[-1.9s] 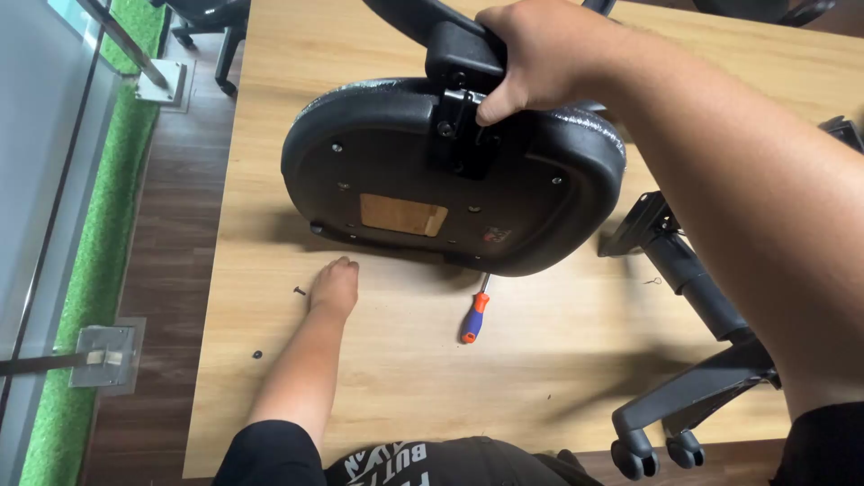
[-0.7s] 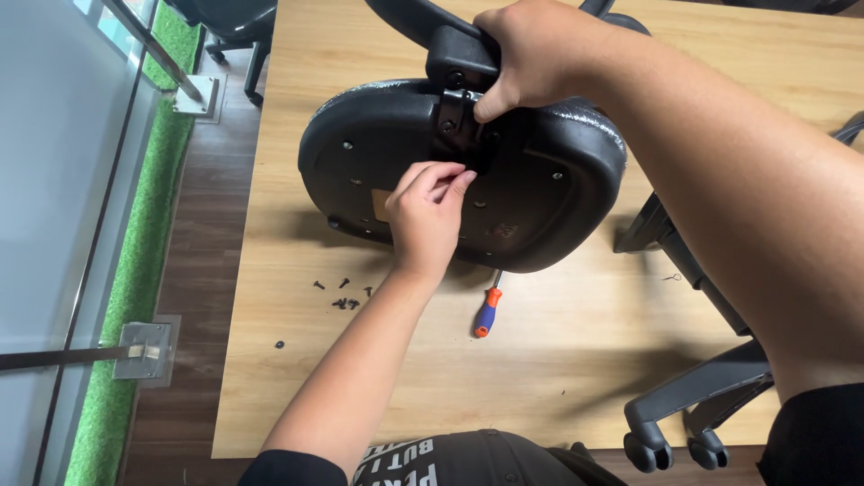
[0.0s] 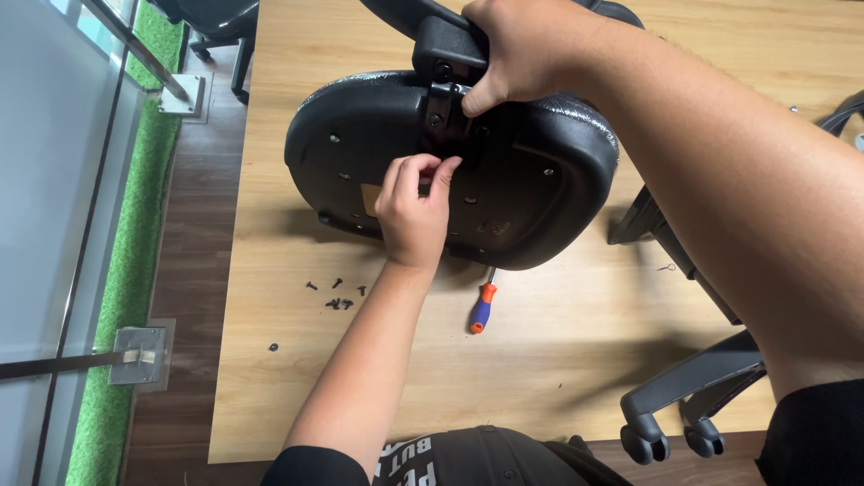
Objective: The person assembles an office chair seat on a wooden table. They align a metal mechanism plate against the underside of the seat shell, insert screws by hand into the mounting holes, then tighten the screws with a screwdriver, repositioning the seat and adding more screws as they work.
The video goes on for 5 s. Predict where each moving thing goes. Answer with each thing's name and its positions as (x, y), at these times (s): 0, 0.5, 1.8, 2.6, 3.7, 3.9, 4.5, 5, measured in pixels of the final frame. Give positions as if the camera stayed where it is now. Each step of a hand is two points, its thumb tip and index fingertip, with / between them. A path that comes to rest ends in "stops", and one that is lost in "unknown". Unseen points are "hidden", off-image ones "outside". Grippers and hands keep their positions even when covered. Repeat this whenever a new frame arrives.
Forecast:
black loop armrest with hinge plate: (452, 50) (453, 50) (451, 55) (454, 56) (452, 58) (452, 61) (449, 64) (448, 67)
left hand: (459, 160)/(437, 161) (455, 164)/(451, 157) (460, 161)/(445, 164) (456, 172)/(455, 160) (459, 172)/(442, 158) (451, 173)/(446, 163) (456, 176)/(439, 166) (455, 185)/(453, 172)
right hand: (477, 115)/(485, 43) (478, 118)/(484, 46) (476, 116)/(481, 50) (478, 117)/(487, 50) (477, 121)/(485, 57) (476, 124)/(485, 56) (473, 128)/(484, 59) (470, 130)/(483, 64)

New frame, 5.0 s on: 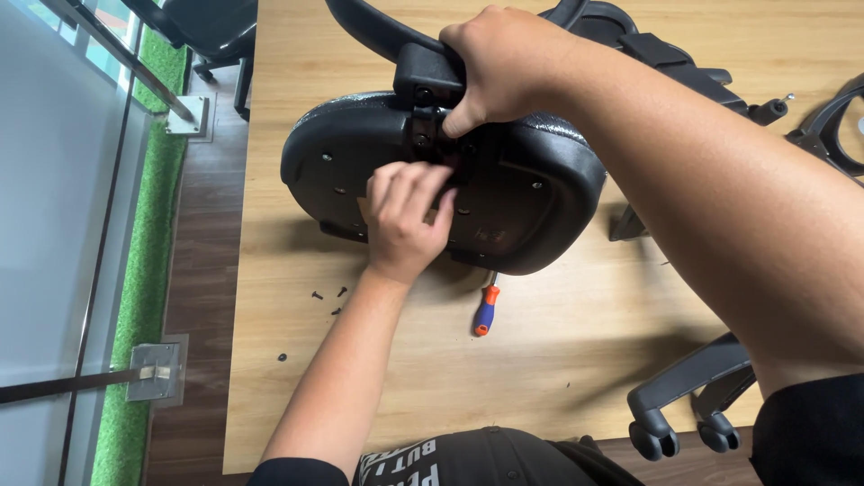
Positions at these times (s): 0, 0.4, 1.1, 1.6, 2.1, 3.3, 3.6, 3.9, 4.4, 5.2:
black loop armrest with hinge plate: (433, 73) (434, 74) (434, 66) (432, 66) (430, 70) (438, 65) (438, 66) (437, 68) (438, 60) (443, 58)
left hand: (446, 189)/(443, 176) (450, 185)/(431, 172) (440, 179)/(430, 167) (441, 177)/(429, 173) (444, 179)/(424, 173) (441, 133)/(416, 97) (450, 128)/(414, 105) (432, 178)/(421, 111) (427, 167)/(407, 117) (432, 165)/(407, 119)
right hand: (458, 134)/(468, 68) (459, 135)/(468, 70) (463, 127)/(469, 59) (460, 131)/(466, 60) (457, 133)/(468, 68) (465, 130)/(468, 59) (466, 131)/(464, 57) (468, 133)/(464, 60) (462, 119)/(460, 54) (461, 109)/(437, 20)

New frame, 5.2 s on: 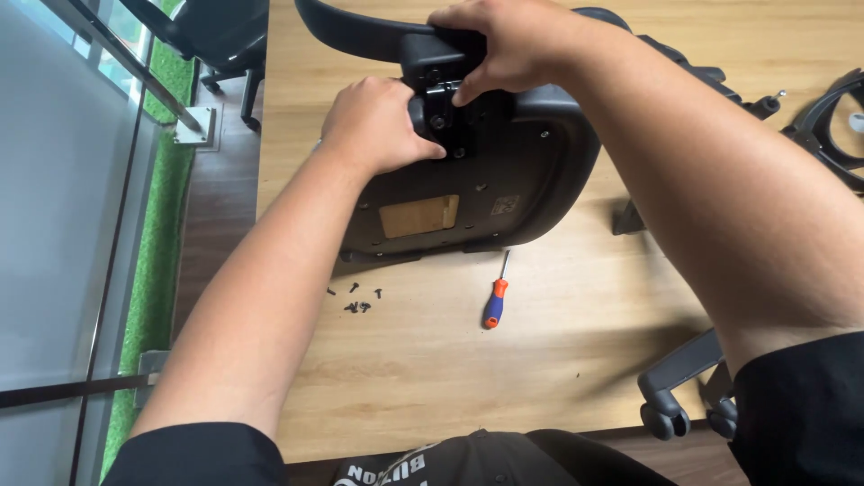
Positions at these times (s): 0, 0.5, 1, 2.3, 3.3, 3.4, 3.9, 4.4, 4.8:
black loop armrest with hinge plate: (444, 54) (444, 56) (457, 52) (468, 50) stops
left hand: (438, 158)/(411, 115) (439, 161)/(411, 120) (442, 156)/(409, 116) (451, 153)/(425, 20) (448, 151)/(422, 29) (449, 151)/(424, 29) (452, 152)/(431, 26) (457, 173)/(451, 33) (454, 177)/(451, 40)
right hand: (464, 103)/(437, 18) (467, 107)/(435, 20) (503, 97)/(525, 70) (508, 72)/(529, 69) (512, 72)/(537, 73) (511, 73)/(537, 74) (517, 69)/(540, 82) (513, 69)/(545, 88) (518, 70)/(541, 82)

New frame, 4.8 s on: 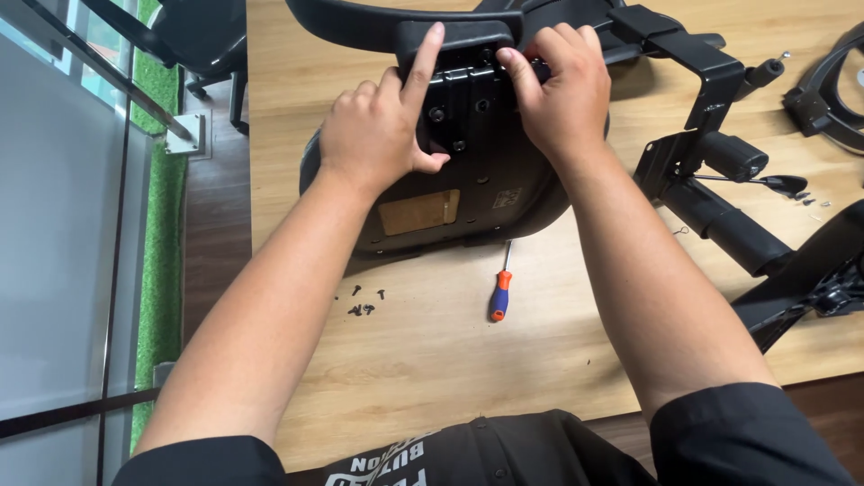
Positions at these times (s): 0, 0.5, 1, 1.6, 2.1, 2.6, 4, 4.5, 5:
small black screw: (382, 293) (382, 293) (382, 293) (393, 293) (489, 183) (494, 111) stops
right hand: (506, 55)/(530, 66) (517, 56)/(524, 53) (395, 298)/(392, 282) (395, 291)/(398, 288) (490, 186)/(492, 175) (490, 122)/(493, 109) (480, 103)/(498, 113) (484, 98)/(497, 128) (488, 97)/(499, 123)

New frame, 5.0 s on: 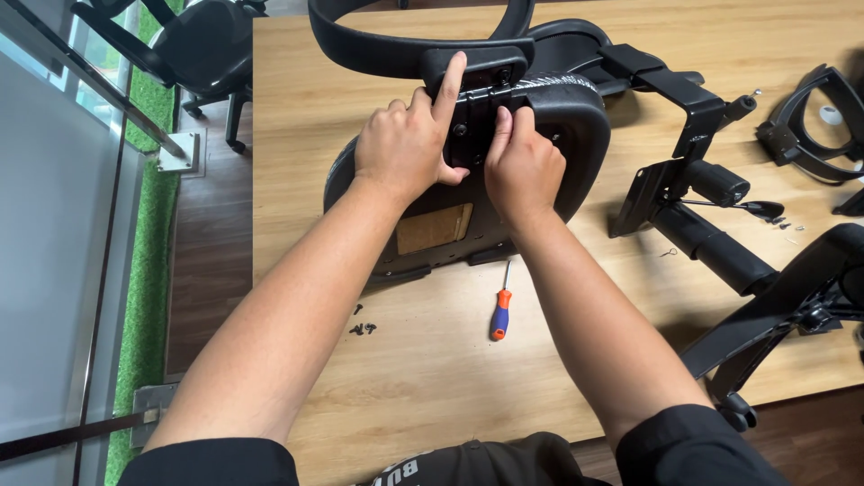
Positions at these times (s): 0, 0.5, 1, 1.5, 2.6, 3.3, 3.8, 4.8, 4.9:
right hand: (500, 112)/(508, 136) (497, 124)/(507, 121) (492, 113)/(501, 137) (493, 121)/(507, 112) (496, 122)/(506, 130) (499, 123)/(507, 126) (501, 110)/(510, 133) (494, 118)/(506, 132) (491, 125)/(504, 128)

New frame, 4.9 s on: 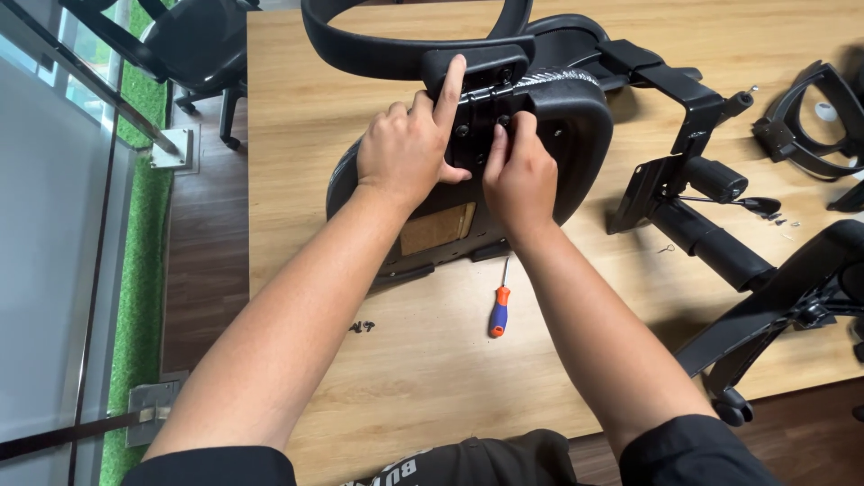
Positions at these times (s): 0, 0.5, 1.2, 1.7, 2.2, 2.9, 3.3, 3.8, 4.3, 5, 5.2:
black loop armrest with hinge plate: (475, 61) (476, 59) (479, 61) (482, 65) (479, 70) (483, 73) (480, 71) (486, 74) (485, 74) (487, 74) (487, 80)
small black screw: (504, 121) (502, 124) (500, 127) (503, 135) (503, 135) (503, 135) (503, 135) (507, 138) stops
left hand: (465, 186)/(454, 54) (465, 186)/(455, 54) (465, 189)/(455, 57) (462, 193)/(452, 59) (463, 188)/(458, 56) (469, 182)/(461, 64) (473, 180)/(463, 65) (475, 181)/(467, 67) stops
right hand: (495, 124)/(508, 127) (498, 122)/(513, 128) (500, 130)/(512, 135) (527, 79)/(546, 58) (514, 94)/(541, 78) (516, 110)/(548, 73) (507, 150)/(536, 127) (504, 137)/(516, 145) (510, 151)/(512, 133) (549, 52)/(564, 71) (525, 66)/(540, 98)

